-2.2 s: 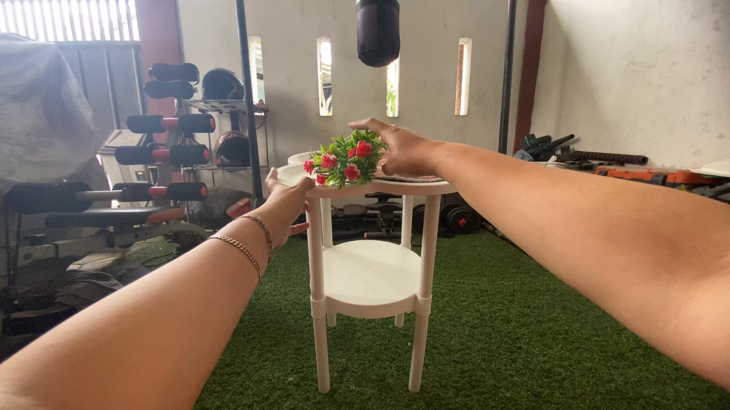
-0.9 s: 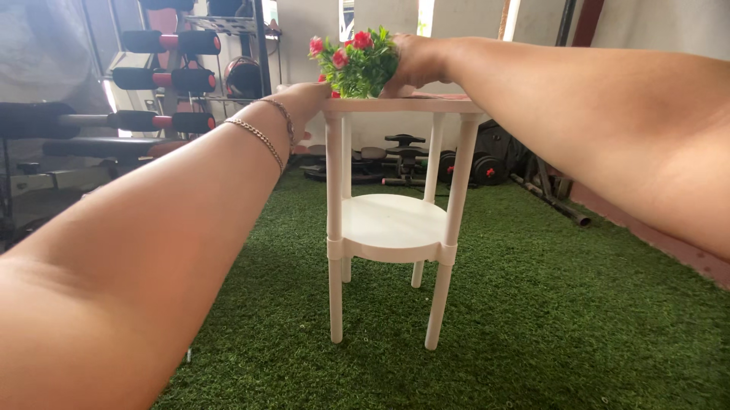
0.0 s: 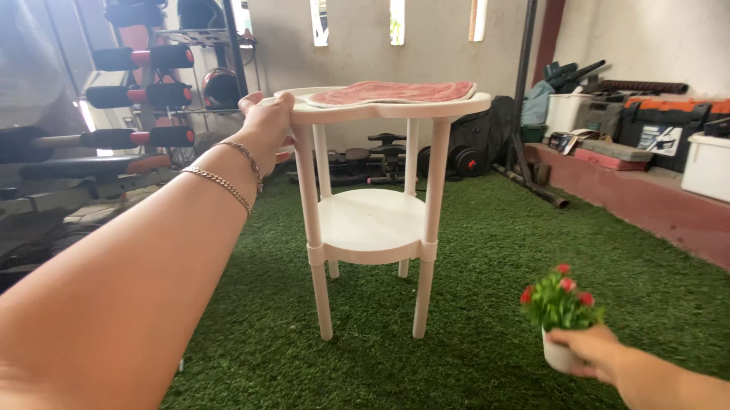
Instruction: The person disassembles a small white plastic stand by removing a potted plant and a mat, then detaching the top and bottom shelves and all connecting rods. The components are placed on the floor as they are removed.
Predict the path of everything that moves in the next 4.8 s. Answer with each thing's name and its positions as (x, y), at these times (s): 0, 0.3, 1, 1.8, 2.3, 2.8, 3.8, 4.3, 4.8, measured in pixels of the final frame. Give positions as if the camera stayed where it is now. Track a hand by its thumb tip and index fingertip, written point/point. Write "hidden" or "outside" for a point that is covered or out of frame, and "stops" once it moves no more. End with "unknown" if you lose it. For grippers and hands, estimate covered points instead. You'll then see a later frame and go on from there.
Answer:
potted plant with red flowers: (562, 319) (537, 351) (469, 384) stops
pink oval mat: (394, 92) (394, 92) (406, 89) (590, 295) (525, 373) stops
white clover-shaped top shelf: (382, 106) (382, 106) (382, 106) (382, 106) (374, 99) (268, 157) (270, 305) (274, 305) (278, 299)
white stand with round shelf and legs: (372, 222) (372, 222) (372, 222) (372, 222) (370, 222) (399, 211) (412, 284) (414, 283) (416, 278)
left hand: (288, 97)/(258, 94) (287, 101)/(260, 95) (292, 100)/(267, 93) (280, 103)/(257, 94) (254, 103)/(245, 96) (231, 265)/(251, 267) (270, 221)/(257, 188) (274, 226)/(259, 194) (278, 220)/(259, 187)
right hand: (548, 335)/(565, 326) (548, 370)/(559, 360) (459, 79)/(477, 90) (569, 180)/(618, 163) (422, 202)/(426, 197) (361, 155)/(369, 152) (316, 251)/(326, 244) (324, 241)/(332, 241) (342, 243)/(350, 235)

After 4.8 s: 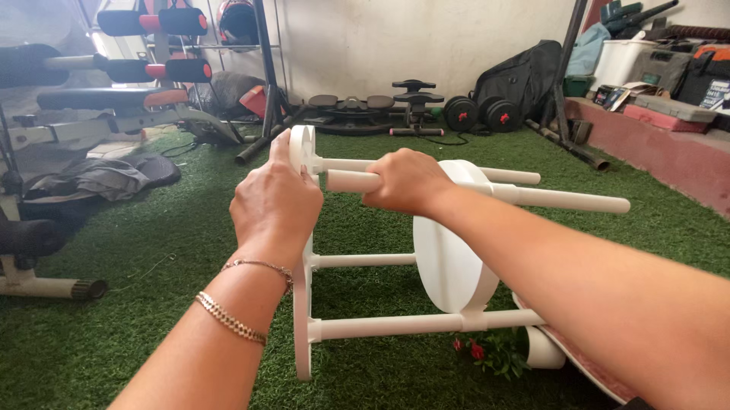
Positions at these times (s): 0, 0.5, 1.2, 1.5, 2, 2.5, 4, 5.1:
white clover-shaped top shelf: (303, 253) (297, 255) (295, 205) (296, 208) (299, 222) (308, 220) (311, 230) (316, 203)
white stand with round shelf and legs: (454, 239) (451, 238) (440, 214) (443, 220) (445, 226) (451, 226) (451, 231) (452, 216)
left hand: (305, 169)/(283, 132) (304, 170)/(265, 135) (299, 244)/(289, 227) (297, 214)/(284, 200) (299, 205)/(284, 192) (309, 208)/(292, 192) (318, 168)/(301, 179) (319, 246)/(298, 182)
right hand: (369, 199)/(377, 190) (378, 330)/(388, 307) (366, 260)/(380, 254) (367, 245)/(373, 237) (369, 224)/(384, 226) (335, 243)/(347, 232) (414, 188)/(417, 162) (368, 270)/(377, 271)

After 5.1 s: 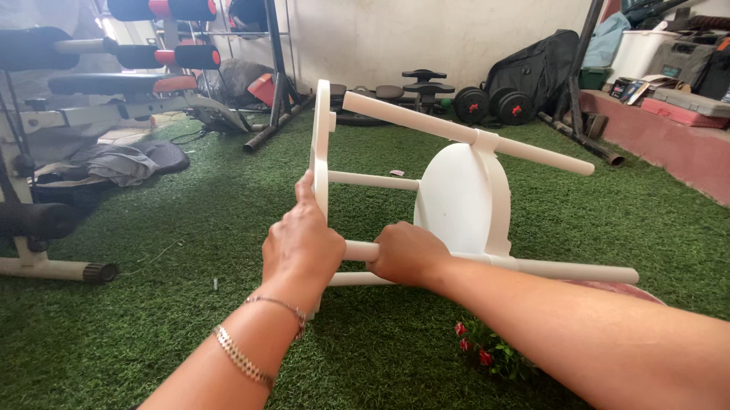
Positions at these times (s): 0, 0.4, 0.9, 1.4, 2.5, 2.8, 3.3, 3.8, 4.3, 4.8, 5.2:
white clover-shaped top shelf: (321, 194) (324, 184) (335, 181) (332, 189) (318, 209) (315, 212) (319, 208) (311, 185) (309, 200) (301, 206) (184, 229)
white stand with round shelf and legs: (462, 207) (471, 212) (472, 214) (473, 215) (463, 216) (449, 222) (458, 216) (456, 209) (455, 209) (451, 214) (506, 222)
white plastic rod: hidden hidden hidden hidden hidden (550, 177) (551, 165) (539, 159) (535, 160) (533, 161) (588, 185)
left hand: (324, 237)/(302, 171) (325, 229)/(304, 169) (325, 219)/(316, 164) (328, 225)/(317, 166) (326, 228)/(312, 210) (327, 173)/(316, 173) (340, 167)/(304, 145) (304, 211)/(295, 176) (313, 189)/(300, 166) (294, 196)/(286, 163) (129, 208)/(118, 200)
right hand: (374, 262)/(383, 264) (374, 259)/(379, 258) (359, 263)/(376, 260) (363, 258)/(373, 260) (405, 183)/(416, 184) (415, 159)/(445, 137) (379, 299)/(392, 289) (374, 269)/(384, 264) (373, 254)/(382, 253) (366, 260)/(378, 259) (443, 250)/(456, 246)

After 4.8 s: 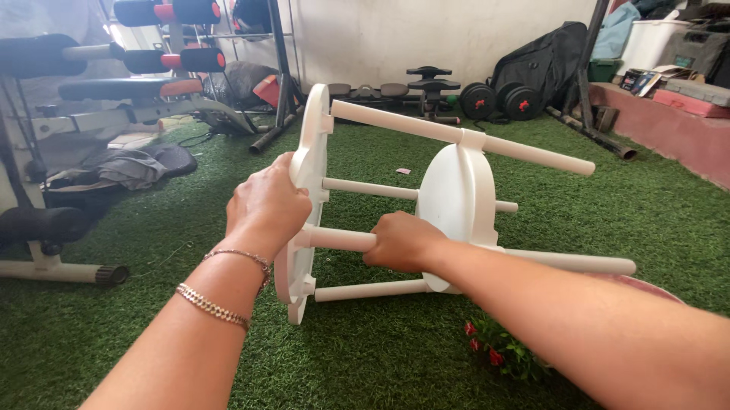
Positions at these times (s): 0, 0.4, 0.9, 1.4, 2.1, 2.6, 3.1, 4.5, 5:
white clover-shaped top shelf: (306, 205) (192, 229) (227, 190) (243, 285) (233, 288) stops
white stand with round shelf and legs: (456, 211) (512, 219) (499, 213) (516, 195) (460, 227) (445, 232) (451, 225) (398, 257) (392, 249)
white plastic rod: (538, 156) (596, 180) (544, 158) (593, 172) (520, 160) (506, 152) hidden (531, 252) (532, 246)
left hand: (299, 194)/(291, 162) (139, 209)/(129, 201) (207, 218)/(218, 183) (264, 354)/(262, 313) (383, 181)/(400, 192) (348, 228)/(370, 234) (333, 205)/(349, 211) (327, 239)/(327, 256) (344, 225)/(360, 245)
right hand: (371, 258)/(383, 257) (449, 247)/(462, 243) (462, 226)/(468, 223) (493, 179)/(505, 175) (392, 229)/(399, 218) (463, 166)/(484, 164) (473, 153)/(465, 152) (412, 273)/(409, 270) (416, 276)/(427, 236)

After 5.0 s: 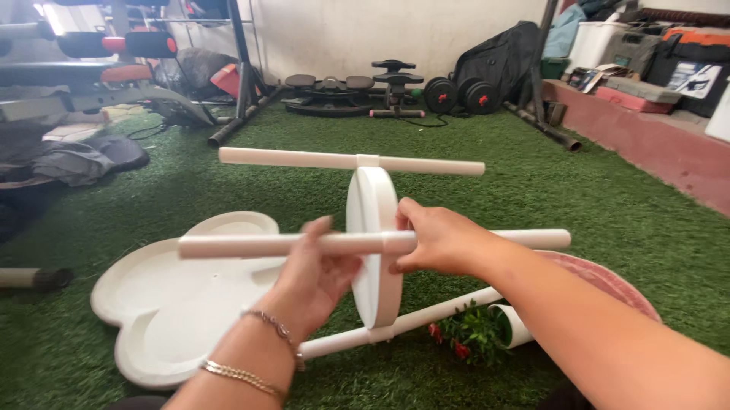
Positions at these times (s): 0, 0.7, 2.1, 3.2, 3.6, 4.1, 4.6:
white stand with round shelf and legs: (373, 245) (383, 243) (391, 191) (387, 240) stops
white plastic rod: (508, 239) (510, 230) (477, 118) (515, 257) (511, 231) (507, 231) (519, 221)
left hand: (325, 221)/(341, 241) (372, 248)/(358, 242) (410, 163)/(424, 188) (425, 204)/(425, 171) (423, 200)/(419, 173) (421, 196)/(417, 165) (426, 196)/(422, 166)
right hand: (398, 271)/(407, 231) (412, 251)/(412, 217) (423, 163)/(407, 187) (439, 187)/(445, 212) (441, 200)/(457, 206) (461, 220)/(473, 229) (485, 199)/(487, 231)

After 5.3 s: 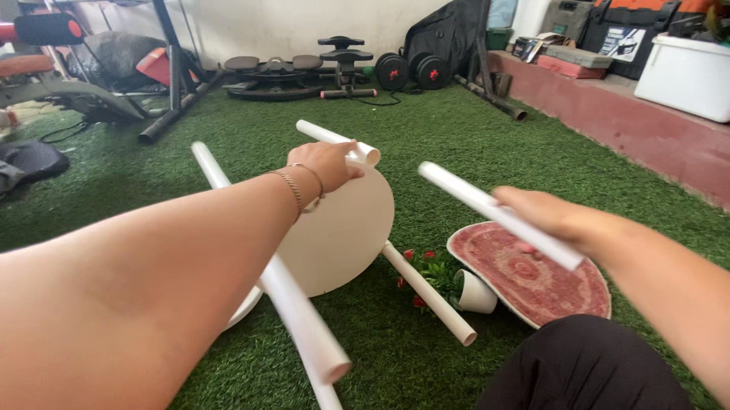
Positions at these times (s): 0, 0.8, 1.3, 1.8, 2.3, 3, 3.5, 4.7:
potted plant with red flowers: (448, 284) (448, 284) (448, 284) (448, 284) (475, 267) (505, 204) (510, 199) (510, 199)
pink oval mat: (528, 271) (521, 263) (581, 270) (566, 235) stops
white stand with round shelf and legs: (331, 228) (330, 224) (330, 224) (332, 223) (331, 222) (333, 220) (320, 222) (292, 248)
white plastic rod: (500, 215) (553, 234) (553, 234) (553, 234) (553, 234) (553, 234) hidden hidden
left hand: (364, 175)/(357, 145) (365, 176)/(360, 145) (366, 176)/(360, 146) (368, 176)/(362, 144) (368, 175)/(363, 144) (370, 176)/(365, 144) (331, 180)/(316, 153) (296, 236)/(280, 181)
right hand: (494, 206)/(492, 221) (587, 278)/(592, 295) (612, 275)/(618, 279) (495, 260)/(500, 232) (484, 265)/(478, 260) (512, 221)/(510, 220) (504, 213)/(516, 210) (365, 252)/(372, 244)

